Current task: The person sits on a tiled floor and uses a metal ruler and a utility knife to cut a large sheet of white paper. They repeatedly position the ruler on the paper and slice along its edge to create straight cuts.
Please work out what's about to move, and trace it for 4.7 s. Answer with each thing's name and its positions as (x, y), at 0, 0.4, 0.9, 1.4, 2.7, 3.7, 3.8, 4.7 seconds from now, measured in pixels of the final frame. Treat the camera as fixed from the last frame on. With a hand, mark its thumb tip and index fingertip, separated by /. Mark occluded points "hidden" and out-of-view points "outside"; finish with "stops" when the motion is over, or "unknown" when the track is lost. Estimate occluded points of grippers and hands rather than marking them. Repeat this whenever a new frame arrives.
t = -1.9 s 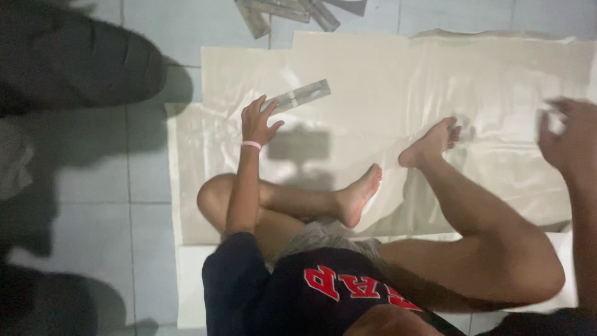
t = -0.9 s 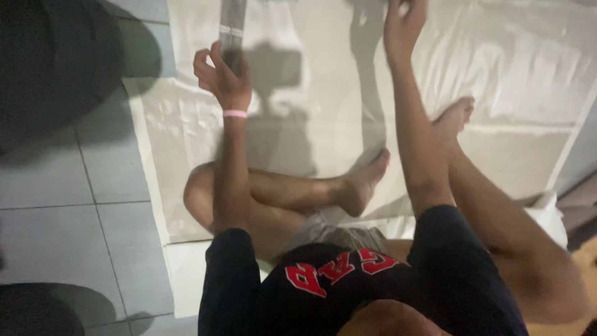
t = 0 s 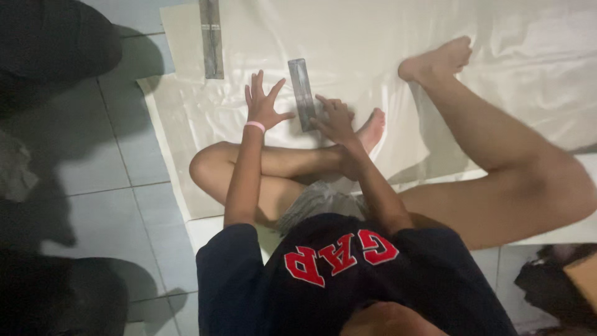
left hand: (295, 118)/(283, 82) (299, 124)/(286, 92) (304, 128)/(296, 96) (307, 129)/(301, 99) (292, 123)/(286, 83) stops
right hand: (312, 124)/(317, 98) (315, 124)/(322, 97) (323, 109)/(337, 86) (361, 61)/(378, 39) (305, 128)/(308, 96) stops

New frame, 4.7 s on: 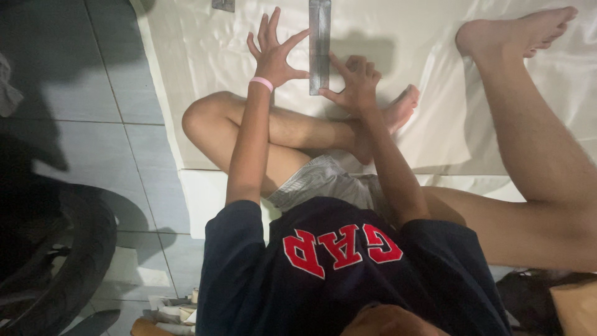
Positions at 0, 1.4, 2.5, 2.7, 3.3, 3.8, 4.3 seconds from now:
silver rectangular metal ruler: (319, 47) (320, 44) (320, 48) (342, 54) (342, 47) stops
left hand: (309, 81)/(310, 34) (312, 85)/(325, 30) (313, 90)/(318, 25) (328, 92)/(346, 35) (332, 88)/(345, 30) stops
right hand: (320, 95)/(333, 55) (342, 75)/(332, 58) (343, 100)/(334, 91) (376, 77)/(368, 69) (387, 74)/(375, 72) (389, 62)/(377, 59) (370, 32)/(364, 15)

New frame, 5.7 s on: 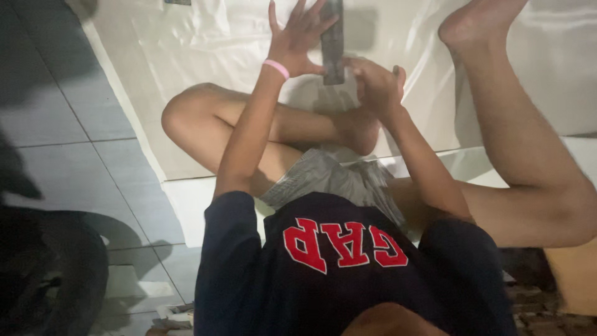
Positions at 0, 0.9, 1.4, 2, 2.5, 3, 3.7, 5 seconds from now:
silver rectangular metal ruler: (332, 35) (340, 32) (339, 29) (341, 32) (339, 33) (341, 34) (365, 27) (365, 32)
thin utility knife: hidden (364, 49) outside (343, 84) (344, 84) (360, 69) (388, 44) (390, 39)
left hand: (325, 77)/(336, 16) (331, 76)/(342, 15) (331, 76)/(342, 17) (331, 74)/(343, 12) (330, 74)/(343, 12) (332, 73)/(332, 2) (357, 68)/(367, 4) (354, 70)/(368, 9)
right hand: (356, 78)/(350, 69) (382, 53)/(375, 49) outside (363, 90)/(349, 81) (362, 92)/(350, 84) (360, 39)/(351, 18) (405, 52)/(396, 48) (415, 41)/(403, 39)

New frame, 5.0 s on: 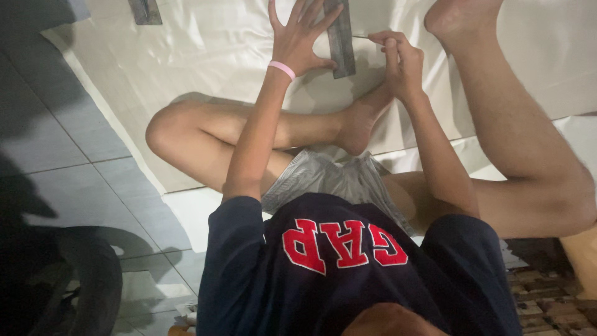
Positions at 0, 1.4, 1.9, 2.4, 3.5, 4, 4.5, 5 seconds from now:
silver rectangular metal ruler: (340, 31) (342, 32) (341, 33) outside (406, 21) (386, 56) (385, 41) (385, 24)
thin utility knife: (365, 37) (349, 87) (375, 72) (408, 53) hidden hidden hidden hidden
left hand: (334, 71)/(340, 7) (335, 69)/(343, 3) (336, 71)/(329, 1) (286, 18)/(269, 11) (246, 210)/(237, 210) (269, 192)/(253, 191) (276, 189)/(251, 188) (214, 176)/(207, 179)
right hand: (390, 38)/(379, 36) (372, 91)/(355, 81) (367, 31)/(353, 18) (420, 68)/(416, 54) (397, 66)/(409, 44) (373, 66)/(415, 34) (370, 60)/(408, 21) (377, 69)/(397, 11)

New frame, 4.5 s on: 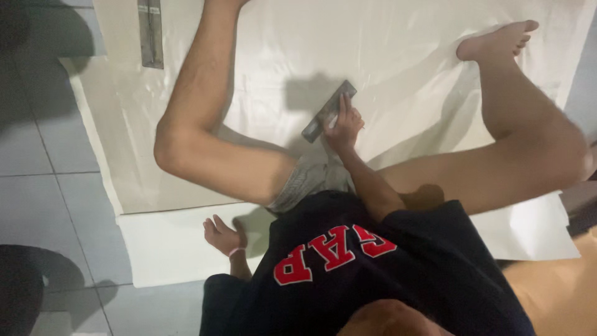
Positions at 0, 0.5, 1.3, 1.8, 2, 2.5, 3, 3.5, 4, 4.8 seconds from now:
silver rectangular metal ruler: (329, 111) (329, 101) (318, 92) (319, 91) (318, 91) (319, 90) (317, 93) (318, 91) (318, 90) (336, 92)
thin utility knife: hidden hidden hidden hidden hidden hidden (351, 67) hidden hidden (357, 92)
left hand: (236, 221)/(213, 217) (183, 192)/(176, 195) (311, 120)/(309, 75) (313, 120)/(311, 74) (312, 120)/(310, 74) (315, 125)/(311, 72) (313, 126)/(316, 79) (313, 128)/(321, 78) (313, 127)/(320, 77) (330, 126)/(337, 82)
right hand: (319, 123)/(344, 100) (324, 130)/(336, 94) (325, 127)/(329, 96) (324, 126)/(329, 96) (322, 126)/(329, 96) (323, 127)/(329, 96) (361, 72)/(362, 62) (337, 103)/(329, 93) (346, 132)/(335, 125) (365, 100)/(361, 94)

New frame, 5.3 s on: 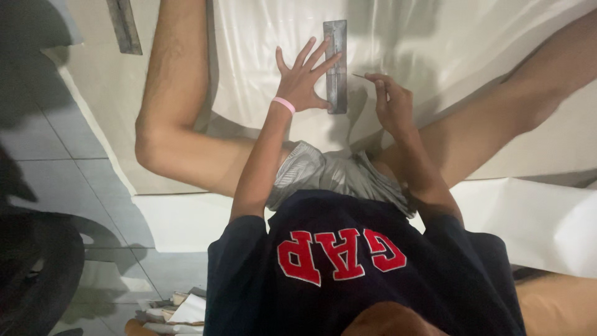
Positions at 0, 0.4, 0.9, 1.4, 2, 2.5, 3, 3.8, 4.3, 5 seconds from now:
silver rectangular metal ruler: (336, 67) (337, 68) (336, 65) (336, 66) (335, 64) (337, 64) (338, 67) (359, 64) stops
thin utility knife: (363, 77) (367, 75) (366, 71) (365, 54) hidden hidden hidden (382, 79) (389, 54) hidden
left hand: (328, 114)/(341, 56) (329, 114)/(341, 56) (329, 114)/(340, 55) (328, 114)/(341, 56) (328, 112)/(341, 55) (329, 113)/(340, 54) (333, 114)/(338, 53) (348, 111)/(366, 55) stops
right hand: (378, 79)/(370, 75) (382, 76)/(374, 73) (380, 72)/(373, 68) (377, 59)/(370, 53) (358, 122)/(347, 109) (372, 113)/(363, 100) (363, 130)/(356, 123) (396, 82)/(388, 78) (404, 60)/(396, 55) (388, 54)/(379, 38)

